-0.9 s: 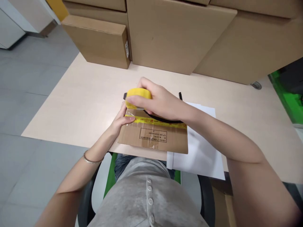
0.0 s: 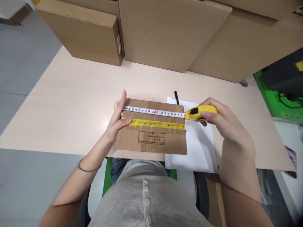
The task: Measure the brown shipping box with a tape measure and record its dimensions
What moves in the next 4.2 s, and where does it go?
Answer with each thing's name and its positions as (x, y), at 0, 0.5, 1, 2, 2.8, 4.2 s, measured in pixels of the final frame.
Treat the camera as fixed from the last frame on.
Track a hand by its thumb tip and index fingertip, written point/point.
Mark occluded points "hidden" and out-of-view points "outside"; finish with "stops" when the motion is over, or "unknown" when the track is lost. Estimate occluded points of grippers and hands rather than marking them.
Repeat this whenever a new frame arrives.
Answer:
brown SF shipping box with yellow tape: (151, 127) (153, 127) (152, 127) (152, 127) (163, 124) (164, 123)
yellow tape measure: (201, 113) (200, 114) (199, 112) (203, 96) (233, 132) (226, 119)
left hand: (132, 119)/(124, 92) (132, 119)/(125, 93) (132, 120)/(125, 92) (123, 107)/(140, 102) (127, 147)/(127, 111) (129, 149)/(122, 103)
right hand: (198, 111)/(203, 114) (196, 110)/(200, 114) (193, 109)/(196, 112) (202, 91)/(192, 94) (246, 127)/(233, 125) (226, 117)/(225, 114)

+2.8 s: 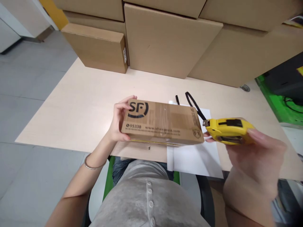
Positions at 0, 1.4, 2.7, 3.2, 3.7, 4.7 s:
brown SF shipping box with yellow tape: (162, 122) (162, 122) (158, 126) (167, 135) (165, 137) (159, 136)
yellow tape measure: (229, 131) (222, 119) (192, 87) (177, 83) (176, 93) (206, 96)
left hand: (129, 142)/(130, 110) (131, 145)/(126, 104) (136, 161)/(140, 128) (156, 120)/(146, 88) (156, 115)/(153, 88) (149, 116)/(139, 87)
right hand: (238, 125)/(226, 123) (221, 117)/(221, 114) (200, 83)/(195, 87) (183, 75)/(179, 80) (173, 89)/(176, 92) (216, 92)/(209, 92)

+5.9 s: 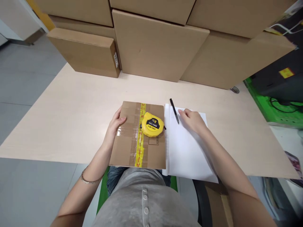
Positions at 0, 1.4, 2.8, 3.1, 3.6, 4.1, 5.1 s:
black pen: (174, 111) (188, 112) (190, 114) (190, 115) (191, 115) (191, 115) (178, 117)
left hand: (127, 115)/(128, 105) (130, 110)/(130, 103) (131, 110)/(130, 103) (130, 111)/(130, 103) (129, 112)/(130, 103) (131, 111)/(131, 104) (130, 109)/(132, 98)
right hand: (179, 110)/(185, 118) (169, 121)/(176, 121) (169, 120)/(177, 121) (170, 121)/(177, 120) (172, 120)/(178, 121) (172, 121)/(178, 121) (176, 117)/(183, 123)

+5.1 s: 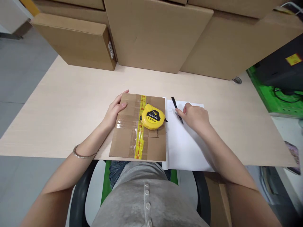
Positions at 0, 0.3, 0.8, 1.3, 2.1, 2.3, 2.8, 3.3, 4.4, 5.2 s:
brown SF shipping box with yellow tape: (140, 127) (140, 126) (141, 125) (141, 125) (142, 126) (141, 127) (139, 127) (131, 122) hidden (148, 130)
yellow tape measure: (153, 117) (153, 117) (153, 117) (153, 117) (153, 117) (153, 117) (153, 117) (167, 100) (111, 110) (141, 110)
black pen: (177, 110) (189, 108) stops
white paper sheets: (187, 137) (191, 133) (194, 132) (191, 125) (189, 136) stops
left hand: (127, 103)/(129, 91) (126, 103)/(128, 92) (127, 103)/(129, 93) (127, 103)/(130, 93) (127, 104)/(129, 94) (126, 104)/(128, 93) (100, 145)/(100, 107) (99, 139)/(92, 124) unknown
right hand: (176, 110)/(182, 116) (161, 125)/(168, 128) (170, 126)/(172, 123) (166, 121)/(171, 121) (162, 123)/(159, 110) (159, 123)/(158, 111) (152, 125)/(160, 104) (158, 105)/(166, 102) (98, 110)/(122, 107) (134, 112)/(149, 112)

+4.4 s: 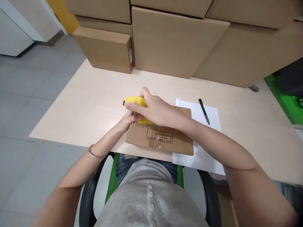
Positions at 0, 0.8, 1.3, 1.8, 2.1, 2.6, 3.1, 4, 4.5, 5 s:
brown SF shipping box with yellow tape: hidden (160, 128) (161, 127) (160, 128) (160, 128) (160, 129) (163, 131) (170, 116) (166, 122) (172, 132)
yellow tape measure: (135, 104) (160, 108) (188, 113) (207, 118) (209, 119) (159, 102) (144, 99) (216, 54) (201, 103) (191, 110)
right hand: (124, 103)/(142, 103) (151, 109)/(165, 110) (184, 110)/(184, 114) (207, 113)/(205, 120) (212, 114)/(208, 122) (152, 101)/(160, 106) (137, 94)/(146, 101) (238, 34)/(207, 60) (202, 100)/(203, 104) (194, 108)/(189, 112)

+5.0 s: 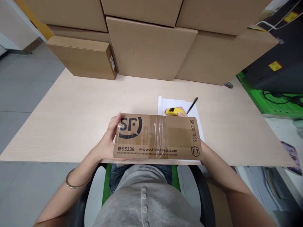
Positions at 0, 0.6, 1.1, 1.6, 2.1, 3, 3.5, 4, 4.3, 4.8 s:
brown SF shipping box with yellow tape: (157, 136) (159, 133) (159, 134) (159, 132) (159, 133) (161, 136) (161, 132) (154, 130) (146, 126) (145, 128)
yellow tape measure: (175, 112) (149, 108) (154, 115) (216, 127) (214, 124) (134, 119) (219, 110) (202, 72) (155, 80) (139, 88)
left hand: (131, 161)/(119, 114) (123, 137)/(120, 100) (129, 134)/(126, 105) (125, 132)/(130, 113) (125, 133)/(132, 113) (127, 131)/(119, 100) (114, 146)/(126, 110) (138, 174)/(127, 125) (152, 166)/(134, 138) (130, 123)/(116, 94)
right hand: (176, 110)/(174, 113) (146, 105)/(151, 109) (147, 120)/(157, 120) (220, 124)/(211, 127) (216, 121)/(209, 126) (123, 126)/(141, 122) (219, 105)/(208, 110) (211, 66)/(195, 69) (154, 70)/(150, 79) (132, 79)/(146, 88)

